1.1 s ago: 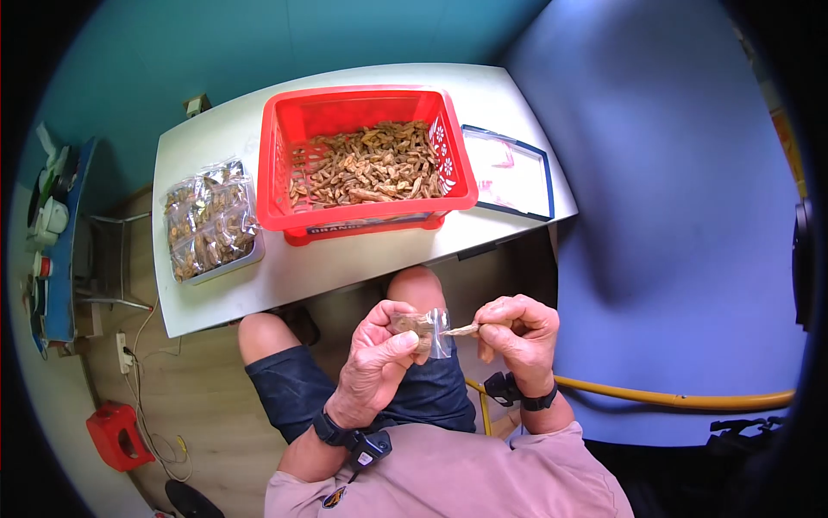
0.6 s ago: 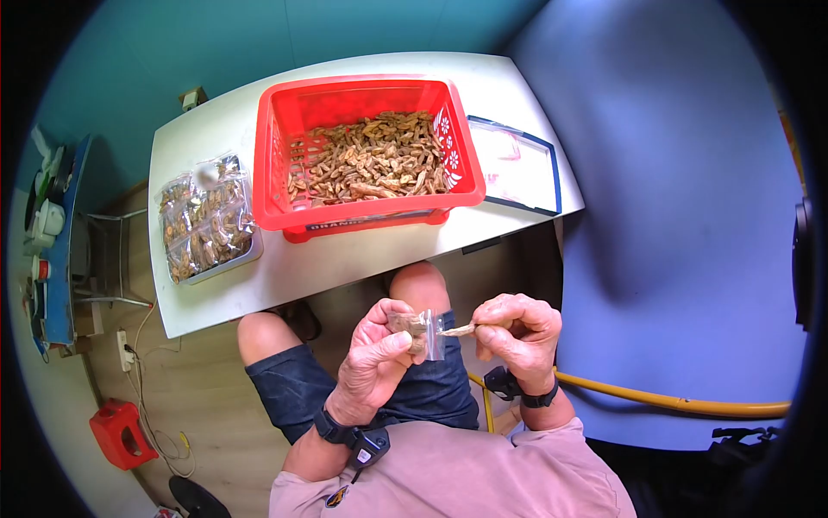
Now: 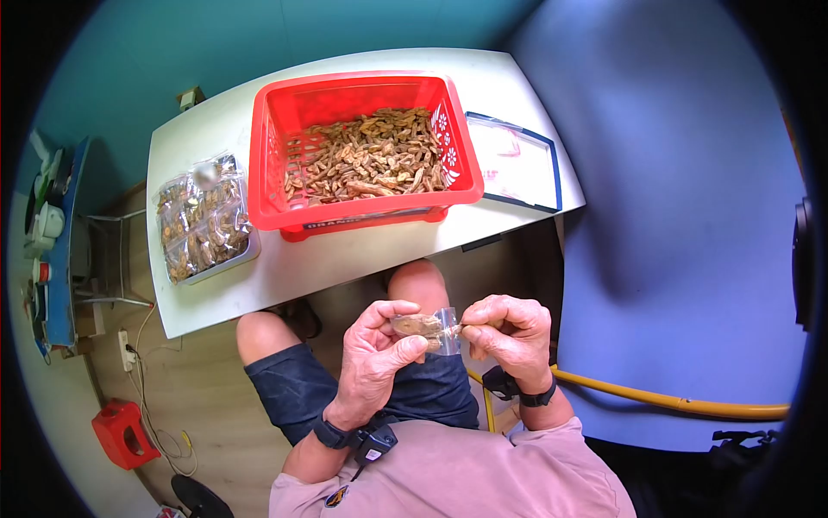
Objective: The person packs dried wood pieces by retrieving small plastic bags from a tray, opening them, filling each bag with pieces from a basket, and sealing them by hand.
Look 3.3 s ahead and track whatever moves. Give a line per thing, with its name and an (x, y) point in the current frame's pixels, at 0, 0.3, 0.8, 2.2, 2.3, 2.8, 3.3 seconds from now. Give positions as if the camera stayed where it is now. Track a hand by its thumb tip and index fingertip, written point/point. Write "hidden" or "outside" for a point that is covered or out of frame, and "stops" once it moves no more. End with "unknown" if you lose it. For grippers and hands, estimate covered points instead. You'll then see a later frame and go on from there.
small clear zip bag of wood pieces: (426, 332) (430, 331) (430, 330) (451, 346) (448, 344) (421, 356) (327, 375)
left hand: (423, 342)/(415, 307) (428, 342)/(415, 304) (433, 345)/(419, 303) (468, 363)/(452, 307) (462, 359)/(450, 315) (430, 365)/(426, 342) (331, 385)/(331, 372)
right hand: (466, 331)/(464, 322) (464, 331)/(465, 322) (454, 334)/(455, 325) (471, 350)/(475, 346) (469, 349)/(470, 342) (442, 354)/(444, 347) (340, 368)/(337, 363)

